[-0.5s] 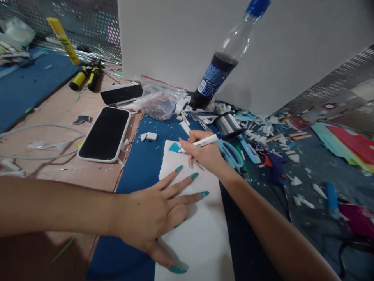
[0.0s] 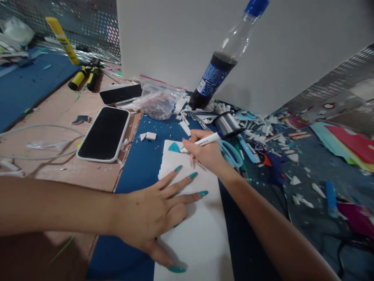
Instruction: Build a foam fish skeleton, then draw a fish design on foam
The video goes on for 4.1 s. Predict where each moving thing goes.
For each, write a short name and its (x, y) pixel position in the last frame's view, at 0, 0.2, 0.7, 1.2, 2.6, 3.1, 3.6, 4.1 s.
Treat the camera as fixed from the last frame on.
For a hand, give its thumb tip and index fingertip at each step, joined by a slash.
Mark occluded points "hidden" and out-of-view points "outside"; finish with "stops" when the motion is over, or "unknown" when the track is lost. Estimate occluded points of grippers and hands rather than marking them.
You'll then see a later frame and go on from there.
white foam sheet: (192, 216) (192, 216) (192, 216) (192, 216) (207, 162) (209, 163) (211, 165) (211, 165)
white marker with blue end: (202, 142) (203, 141) (217, 129) (226, 155) (257, 132) (209, 161) (216, 167) (214, 169)
left hand: (174, 267)/(185, 220) (174, 268)/(185, 220) (173, 192)/(184, 188) (171, 182)/(169, 182) (171, 185)/(170, 142) (168, 185)/(168, 145) (167, 188)/(169, 149) (167, 187)/(172, 151)
right hand: (182, 140)/(197, 150) (182, 138)/(198, 148) (205, 113)/(215, 132) (214, 149)/(213, 154) (256, 115)/(226, 132) (185, 154)/(199, 161) (188, 158)/(206, 172) (189, 157)/(207, 173)

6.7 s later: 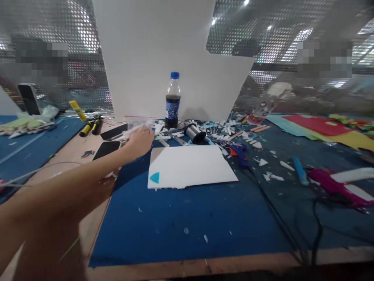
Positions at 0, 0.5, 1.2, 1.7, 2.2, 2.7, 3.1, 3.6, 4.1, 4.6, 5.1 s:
dark gray marker: hidden hidden (172, 120) (165, 160) (212, 155) (179, 159) (179, 160) stops

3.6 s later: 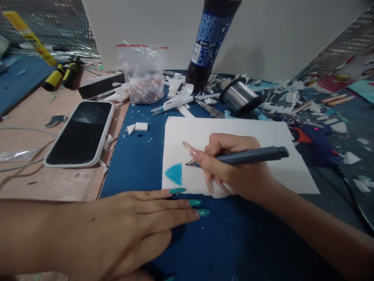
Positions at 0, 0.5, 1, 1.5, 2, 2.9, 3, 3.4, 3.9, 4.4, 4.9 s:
dark gray marker: (238, 158) (239, 157) (237, 157) (236, 158) (236, 159) (238, 162) (238, 162) (238, 164) (239, 166) (240, 170) (241, 165)
left hand: (163, 279)/(177, 237) (165, 190)/(157, 161) (167, 195)/(155, 165) (166, 193)/(156, 164) (166, 193)/(155, 166) (166, 193)/(159, 164) (166, 193)/(159, 164) (165, 192)/(163, 162) (165, 194)/(164, 160) (166, 195)/(171, 151) (167, 198)/(168, 156)
right hand: (187, 153)/(219, 169) (188, 151)/(220, 168) (189, 151)/(217, 169) (190, 152)/(219, 170) (191, 152)/(217, 172) (188, 157)/(216, 177) (188, 158)/(216, 178) (190, 161)/(217, 178) (191, 166)/(223, 182) (191, 173)/(227, 188) (197, 154)/(213, 181)

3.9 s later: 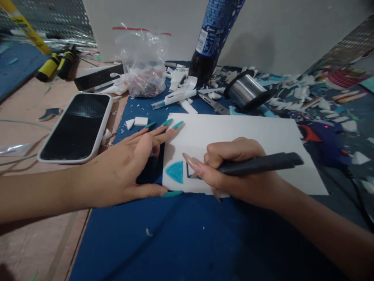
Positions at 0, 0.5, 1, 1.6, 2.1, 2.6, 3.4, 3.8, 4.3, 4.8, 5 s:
dark gray marker: (247, 166) (248, 171) (249, 165) (247, 167) (248, 170) (248, 173) (247, 175) (253, 162) (253, 162) (238, 161) (238, 160)
left hand: (166, 193)/(165, 158) (166, 194)/(172, 148) (168, 196)/(170, 153) (167, 195)/(173, 146) (166, 196)/(176, 147) (168, 197)/(176, 147) (168, 196)/(171, 153) (166, 198)/(163, 156) (168, 192)/(173, 144) (167, 192)/(167, 149) (166, 194)/(168, 148)
right hand: (194, 165)/(229, 183) (193, 171)/(232, 190) (200, 152)/(217, 181) (201, 156)/(219, 185) (199, 160)/(219, 190) (199, 166)/(221, 197) (199, 172)/(224, 200) (203, 154)/(230, 170) (205, 150)/(228, 168) (196, 154)/(219, 169) (196, 156)/(220, 168)

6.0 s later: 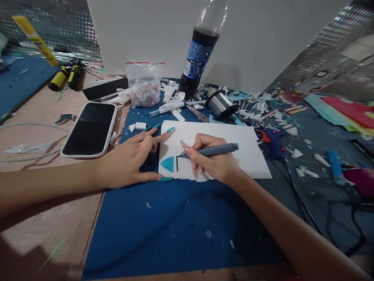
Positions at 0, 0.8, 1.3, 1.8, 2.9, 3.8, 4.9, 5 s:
dark gray marker: (209, 151) (210, 153) (210, 155) (211, 157) (208, 160) (210, 156) stops
right hand: (183, 148)/(200, 158) (183, 150)/(202, 161) (183, 154)/(202, 163) (183, 158)/(203, 167) (179, 163)/(195, 171) (183, 157)/(200, 165) (181, 154)/(200, 163) (182, 152)/(200, 162)

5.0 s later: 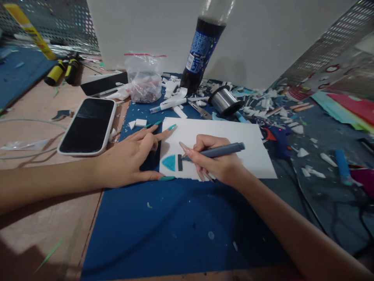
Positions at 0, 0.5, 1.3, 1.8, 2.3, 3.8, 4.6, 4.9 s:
left hand: (163, 179)/(169, 140) (164, 178)/(162, 150) (164, 178)/(156, 154) (163, 177)/(157, 154) (163, 177)/(158, 151) (163, 178)/(163, 144) stops

